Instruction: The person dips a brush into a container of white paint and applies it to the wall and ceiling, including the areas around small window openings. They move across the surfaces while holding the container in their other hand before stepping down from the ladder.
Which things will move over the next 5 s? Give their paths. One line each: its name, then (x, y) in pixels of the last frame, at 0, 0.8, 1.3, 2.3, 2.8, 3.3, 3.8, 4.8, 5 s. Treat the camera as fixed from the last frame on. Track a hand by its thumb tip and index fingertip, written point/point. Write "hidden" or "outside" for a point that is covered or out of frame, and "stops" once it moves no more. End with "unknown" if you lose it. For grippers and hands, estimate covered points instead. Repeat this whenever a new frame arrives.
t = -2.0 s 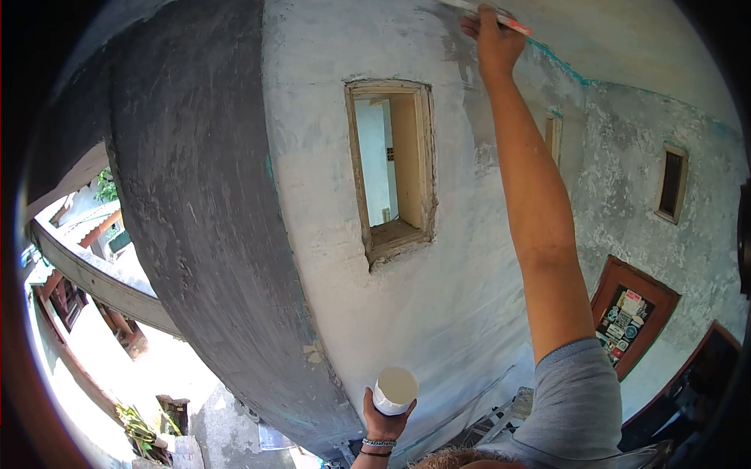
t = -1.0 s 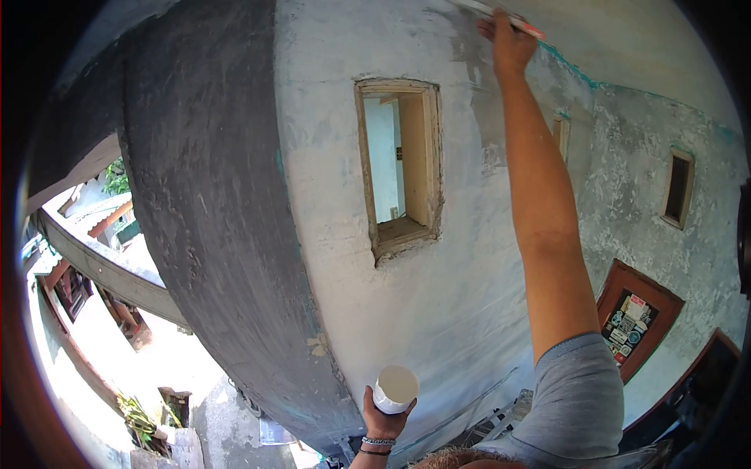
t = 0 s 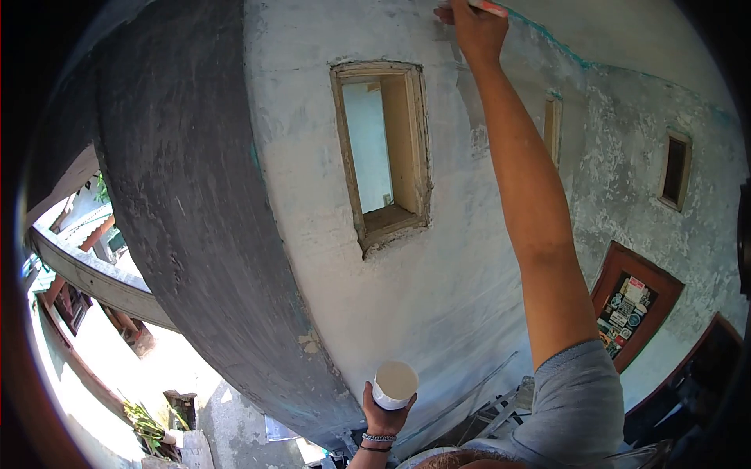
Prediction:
paintbrush with orange-tipped handle: (481, 5) (471, 76) (455, 41) (491, 23) (497, 12) (513, 134) (500, 138) (504, 112) (526, 123)
small white paint container: (394, 385) (403, 388) (405, 381) (406, 384) (404, 384) (406, 399) (407, 402) stops
left hand: (366, 383)/(390, 372) (376, 383)/(399, 374) (379, 379)/(401, 370) (379, 381)/(403, 371) (376, 381)/(401, 371) (379, 394)/(403, 385) unknown
right hand: outside/(454, 4) (469, 68)/(463, 67) (450, 41)/(447, 41) (504, 13)/(503, 25) (499, 11)/(493, 15) (518, 129)/(514, 122) (502, 133)/(496, 128) (508, 113)/(502, 110) (528, 116)/(524, 118)

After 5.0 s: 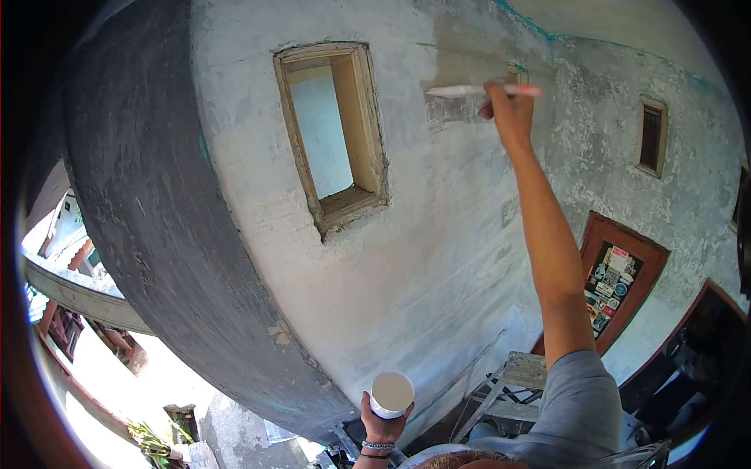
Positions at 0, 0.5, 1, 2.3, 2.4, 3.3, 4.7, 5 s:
paintbrush with orange-tipped handle: (481, 90) (474, 17) (483, 98) (460, 73) (467, 125) (464, 213) (490, 225) (532, 107)
small white paint container: (391, 394) (392, 395) (392, 400) (392, 401) (395, 401) (393, 412) (389, 410) (391, 405)
left hand: (362, 393)/(387, 381) (365, 394)/(386, 382) (364, 399)/(388, 387) (366, 402)/(388, 390) (367, 401)/(390, 390) (371, 409)/(389, 399) (370, 406)/(392, 396) (373, 402)/(392, 392)
right hand: (483, 82)/(479, 85) (477, 12)/(474, 23) (488, 92)/(482, 94) (460, 75)/(456, 71) (470, 129)/(465, 124) (466, 223)/(463, 216) (491, 221)/(490, 226) (515, 102)/(510, 99)

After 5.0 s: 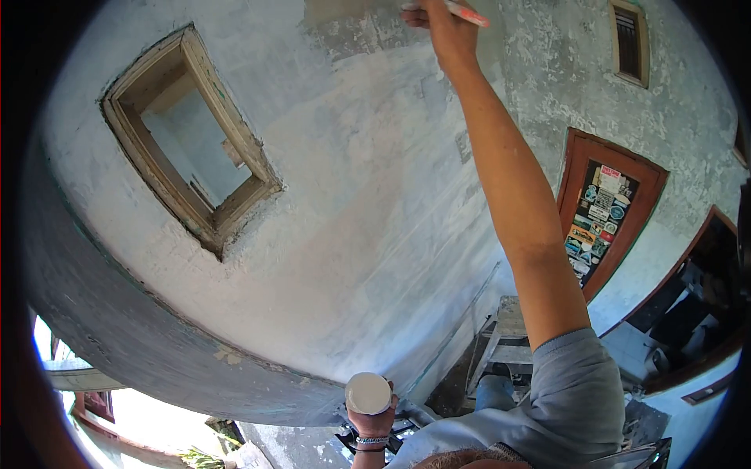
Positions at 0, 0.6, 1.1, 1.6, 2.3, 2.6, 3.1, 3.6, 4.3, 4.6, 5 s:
paintbrush with orange-tipped handle: (446, 7) (450, 295) (480, 336) (478, 346) (468, 340) (477, 336) (452, 372) (457, 358) (471, 313) (481, 287) (488, 223)
small white paint container: (368, 394) (379, 366) (395, 363) (416, 350) (424, 346) (427, 346) (421, 345) (417, 341) (417, 305) (424, 305) (411, 306)
left hand: (348, 394)/(367, 379) (359, 364)/(380, 352) (371, 361)/(393, 349) (389, 344)/(419, 332) (396, 339)/(424, 328) (397, 340)/(424, 331) (394, 340)/(421, 331) (388, 337)/(416, 326) (392, 306)/(414, 293) (396, 303)/(419, 290) (386, 306)/(404, 294)
right hand: (417, 7)/(410, 6) (450, 295)/(448, 298) (489, 337)/(481, 338) (487, 347)/(481, 341) (468, 344)/(465, 338) (483, 337)/(478, 331) (475, 383)/(444, 377) (467, 386)/(453, 362) (489, 324)/(477, 311) (512, 272)/(489, 281) (510, 212)/(496, 216)

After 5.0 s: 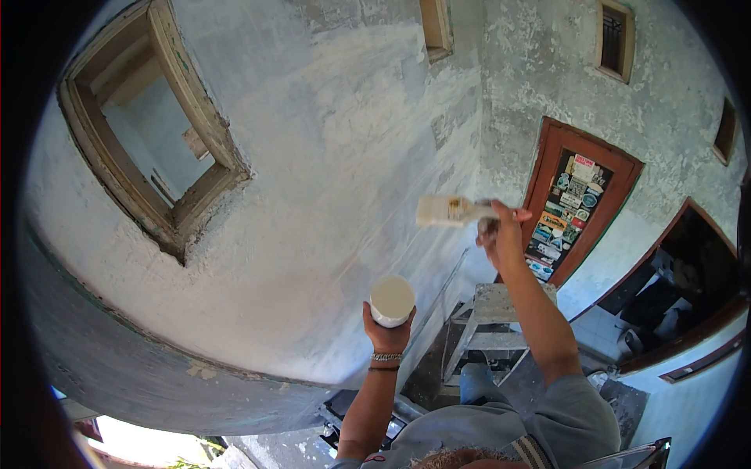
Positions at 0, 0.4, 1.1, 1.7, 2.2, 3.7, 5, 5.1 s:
paintbrush with orange-tipped handle: (472, 211) (460, 81) (462, 97) outside outside (441, 32) (434, 83) (441, 134)
small white paint container: (391, 300) (378, 339) (359, 373) (358, 376) (353, 377) (361, 379) (360, 393) (357, 397)
left hand: (365, 302)/(383, 288) (349, 340)/(369, 326) (336, 376)/(353, 362) (332, 379)/(350, 365) (330, 382)/(344, 367) (337, 383)/(350, 369) (341, 395)/(358, 378) (338, 397)/(355, 380)
right hand: (496, 200)/(480, 203) (473, 69)/(463, 76) (477, 93)/(469, 95) outside outside (443, 22)/(448, 33) (440, 89)/(434, 83) (444, 142)/(439, 135)

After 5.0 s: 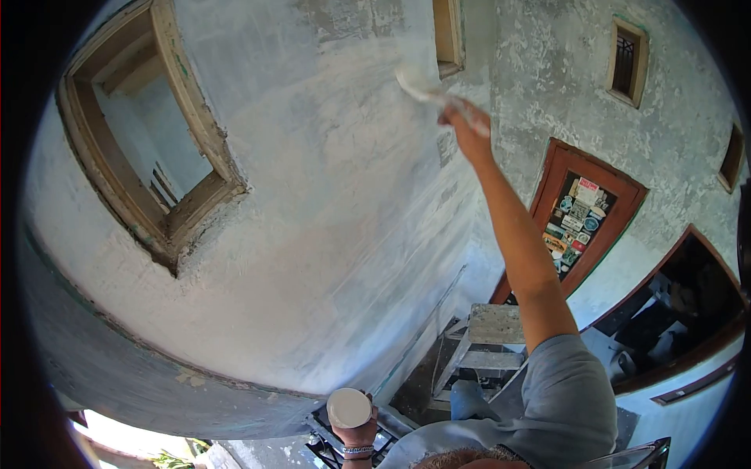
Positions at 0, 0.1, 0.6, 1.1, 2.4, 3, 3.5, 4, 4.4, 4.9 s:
paintbrush with orange-tipped handle: (444, 101) (447, 153) (456, 31) (462, 166) outside (441, 140) (437, 12) (503, 291) (507, 300) (500, 298)
small white paint container: (349, 408) (345, 411) (348, 408) (350, 413) (348, 420) (342, 426) (339, 431) (342, 427) (349, 422) (362, 419)
left hand: (329, 408)/(347, 393) (326, 410)/(344, 395) (329, 409)/(346, 390) (329, 413)/(347, 395) (328, 422)/(346, 401) (321, 429)/(340, 408) (321, 435)/(335, 414) (332, 422)/(345, 406) (344, 415)/(353, 401) (352, 411)/(366, 400)
right hand: (449, 108)/(443, 101) (449, 162)/(444, 154) (457, 28)/(457, 34) (463, 167)/(460, 165) outside (441, 140)/(440, 140) (430, 12)/(422, 12) (499, 296)/(500, 290) (498, 307)/(506, 299) (492, 307)/(498, 299)

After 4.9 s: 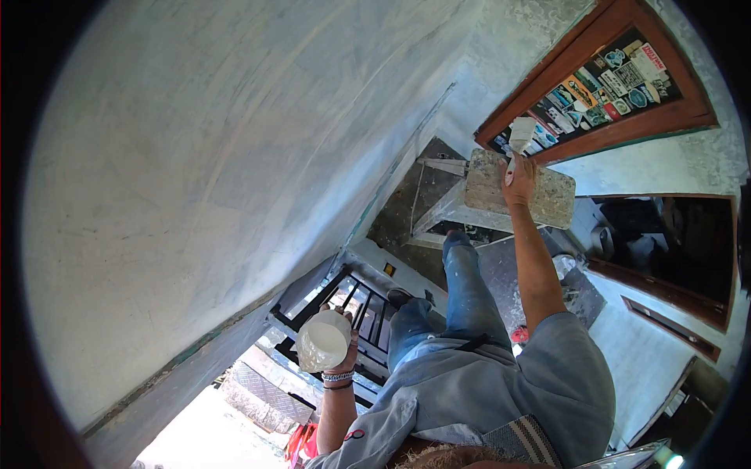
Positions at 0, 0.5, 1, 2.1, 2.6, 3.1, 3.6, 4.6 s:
small white paint container: (323, 340) (329, 332) (339, 320) (358, 281) (364, 250) (408, 217) (390, 247) (362, 320)
left hand: (308, 331)/(324, 307) (307, 323)/(330, 300) (314, 308)/(340, 286) (329, 283)/(344, 255) (342, 264)/(357, 236) (385, 218)/(406, 193) (380, 244)/(385, 219) (354, 319)/(346, 295)

